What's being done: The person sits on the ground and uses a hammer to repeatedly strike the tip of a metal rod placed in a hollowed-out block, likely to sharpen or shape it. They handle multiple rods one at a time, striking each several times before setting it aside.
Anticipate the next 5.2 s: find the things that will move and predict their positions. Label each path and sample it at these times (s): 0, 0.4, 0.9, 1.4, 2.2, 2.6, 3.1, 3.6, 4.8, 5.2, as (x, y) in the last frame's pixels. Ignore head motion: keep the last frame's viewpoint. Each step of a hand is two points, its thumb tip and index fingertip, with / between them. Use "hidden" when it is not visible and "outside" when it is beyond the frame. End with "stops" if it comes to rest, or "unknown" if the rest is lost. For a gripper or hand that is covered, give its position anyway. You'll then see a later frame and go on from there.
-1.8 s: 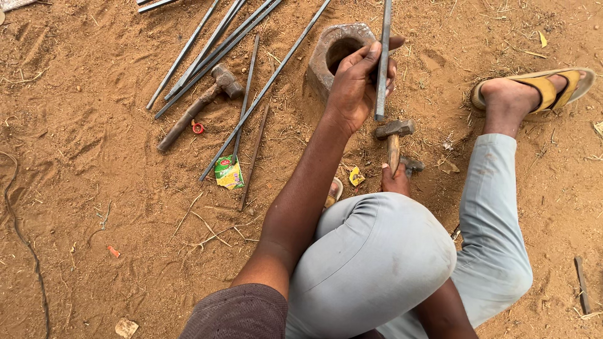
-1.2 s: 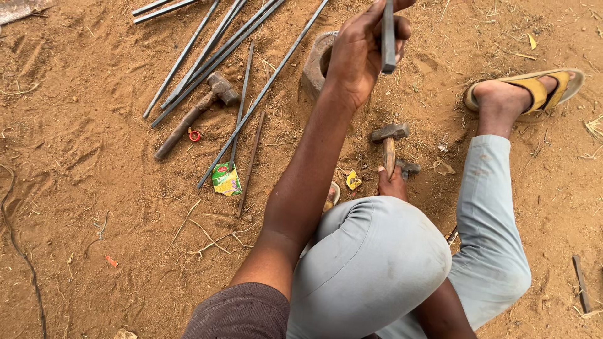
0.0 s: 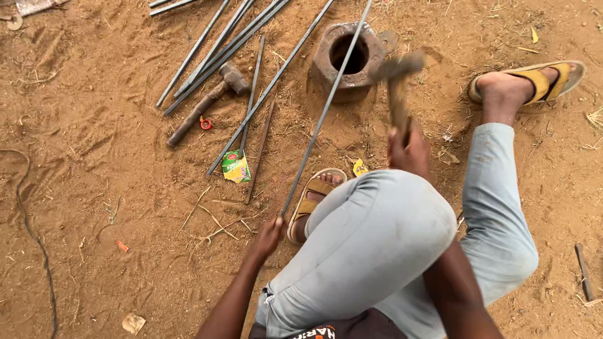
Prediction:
long grey metal rod: (327, 105) (318, 142) (319, 148) (314, 159) (302, 13) (273, 53) (243, 94) (267, 100) (315, 91) (383, 41)
hammer with light wooden handle: (398, 102) (371, 56) (369, 56) (379, 59) (390, 139) (387, 139) (387, 145) stops
left hand: (281, 216)/(284, 228) (276, 256)/(276, 268) (267, 275)/(268, 291) (262, 279)/(266, 296) (300, 55)/(292, 72) unknown
right hand: (393, 131)/(399, 128) (374, 67)/(385, 56) (369, 61)/(384, 49) (373, 71)/(385, 70) (378, 148)/(391, 150) (380, 149)/(392, 147) (379, 156)/(394, 151) (378, 159)/(389, 159) (380, 158)/(388, 160) (379, 157)/(393, 156)

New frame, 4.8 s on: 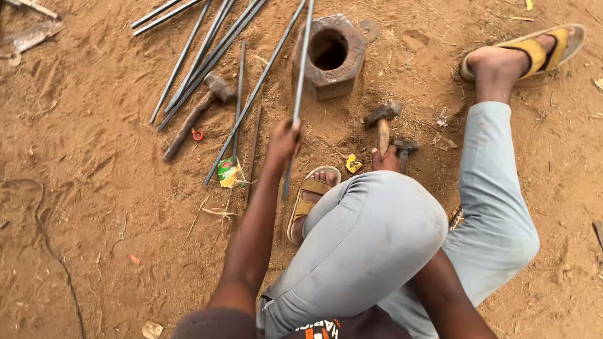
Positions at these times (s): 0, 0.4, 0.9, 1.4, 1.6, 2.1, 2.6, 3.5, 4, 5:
long grey metal rod: (300, 89) (352, 32) (353, 15) (344, 16) (340, 39) (311, 80) (309, 141) (311, 154) (307, 155) (299, 149)
hammer with light wooden handle: (383, 136) (385, 137) (387, 136) (387, 136) (387, 137) (379, 129) (368, 48) (382, 64) (389, 69) (375, 61)
left hand: (298, 125)/(302, 127) outside/(353, 3) outside outside (325, 5)/(355, 8) (300, 151)/(307, 160) (273, 266)/(275, 281) (268, 296)/(268, 297) (252, 299)/(249, 295) (242, 290)/(244, 287)
right hand: (376, 149)/(386, 150) (376, 148)/(390, 145) (377, 149)/(390, 146) (378, 150)/(390, 148) (378, 150)/(390, 149) (371, 139)/(377, 141) (355, 62)/(370, 44) (370, 17)/(373, 30) (375, 19)/(378, 33) (373, 71)/(374, 71)

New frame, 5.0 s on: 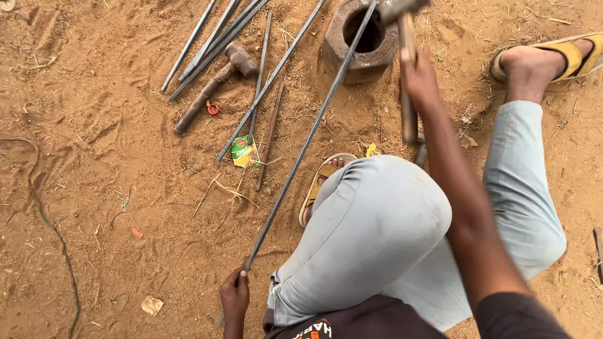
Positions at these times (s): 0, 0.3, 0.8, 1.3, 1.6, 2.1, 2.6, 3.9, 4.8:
long grey metal rod: (312, 134) (326, 103) (371, 56) (437, 10) (437, 12) (349, 57) (320, 139) (316, 127) (425, 23)
hammer with light wooden handle: (408, 49) (404, 122) (402, 125) (402, 126) (402, 127) (400, 124) (410, 42) (403, 75) (397, 126)
left hand: (244, 271)/(246, 267) (277, 208)/(280, 215) (367, 66)/(374, 71) outside outside (331, 114)/(335, 125) (282, 225)/(283, 236) (265, 256)/(269, 262) outside
right hand: (405, 60)/(405, 60) (397, 132)/(405, 134) (394, 136)/(404, 139) (394, 143)/(404, 141) (394, 143)/(402, 143) (393, 132)/(401, 131) (395, 53)/(418, 32) (395, 85)/(407, 77) (390, 144)/(402, 139)

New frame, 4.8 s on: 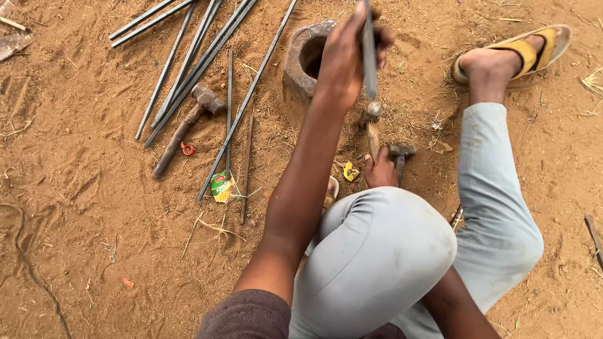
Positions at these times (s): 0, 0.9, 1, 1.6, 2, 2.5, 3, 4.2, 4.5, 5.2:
long grey metal rod: (369, 47) (382, 24) (388, 26) (325, 85) (311, 97) (311, 97) (313, 78) (369, 99) stops
long grey metal rod: (249, 96) (249, 96) (249, 96) (249, 96) (249, 96) (249, 96) (249, 96) (229, 131) (260, 114) (268, 111)
hammer with light wooden handle: (373, 138) (371, 138) (370, 138) (372, 137) (364, 126) (342, 71) (363, 129) (404, 141) (402, 139) (397, 139)
left hand: (358, 13)/(378, 22) outside outside (319, 89)/(329, 98) (308, 123)/(315, 135) (311, 106)/(316, 121) (301, 125)/(307, 139) (215, 153)/(214, 155) (235, 164)/(243, 172) (241, 213)/(246, 223)
right hand: (368, 157)/(380, 150) (366, 158)/(377, 153) (366, 157)/(377, 152) (366, 156)/(377, 151) (361, 145)/(370, 136) (336, 85)/(344, 76) (360, 146)/(366, 141) (397, 156)/(399, 153) (393, 153)/(394, 154) (390, 153)/(395, 150)

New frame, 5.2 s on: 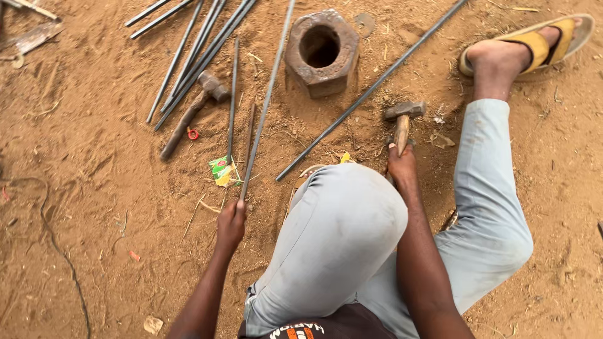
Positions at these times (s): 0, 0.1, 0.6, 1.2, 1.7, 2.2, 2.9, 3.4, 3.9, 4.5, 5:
long grey metal rod: (267, 99) (266, 104) (313, 71) (327, 13) (330, 24) (316, 84) (306, 117) (305, 130) (307, 139) (308, 152) (311, 145)
hammer with light wooden handle: (401, 133) (402, 134) (406, 132) (405, 133) (405, 131) (401, 132) (347, 64) (361, 47) (361, 41) (351, 44) (368, 48)
left hand: (241, 199)/(246, 209) (240, 206)/(246, 212) (305, 74)/(324, 79) outside outside/(343, 2) (319, 108)/(327, 116) (301, 167)/(305, 180) (285, 220)/(286, 236) (277, 257)/(276, 273) (269, 287)/(270, 301) (268, 281)/(273, 291)
right hand: (392, 148)/(399, 145) (393, 149)/(401, 147) (396, 145)/(405, 143) (395, 143)/(407, 139) (395, 144)/(405, 139) (392, 141)/(404, 137) (345, 73)/(356, 53) (348, 58)/(363, 39) (350, 46)/(362, 32) (342, 43)/(358, 28) (362, 53)/(368, 52)

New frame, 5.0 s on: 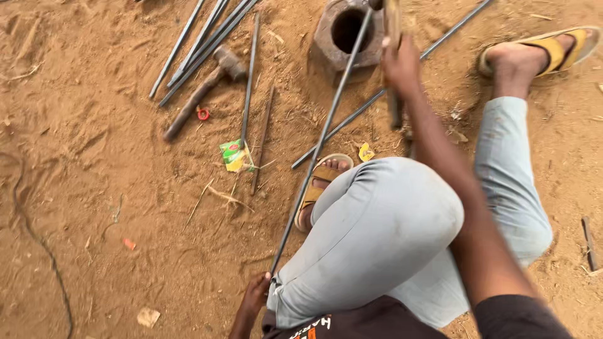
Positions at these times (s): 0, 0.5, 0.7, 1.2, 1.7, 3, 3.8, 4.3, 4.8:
long grey metal rod: (324, 134) (336, 80) (362, 58) (408, 20) (325, 83) (311, 153) (300, 148) (301, 147) (293, 151)
hammer with light wooden handle: (393, 40) (381, 81) (381, 82) (381, 89) (384, 89) (386, 70) (387, 70) (392, 77) hidden
left hand: (270, 270)/(275, 279) (327, 106)/(333, 115) (361, 48)/(372, 56) outside (306, 146)/(310, 158) (260, 287)/(261, 310) (251, 284)/(252, 295) (254, 283)/(257, 299) (243, 282)/(240, 283)
right hand: (387, 44)/(392, 43) (376, 96)/(387, 92) (375, 98)/(387, 93) (373, 101)/(385, 96) (376, 104)/(379, 103) (384, 26)/(382, 39) (375, 31)/(372, 43) (374, 18)/(373, 30) unknown

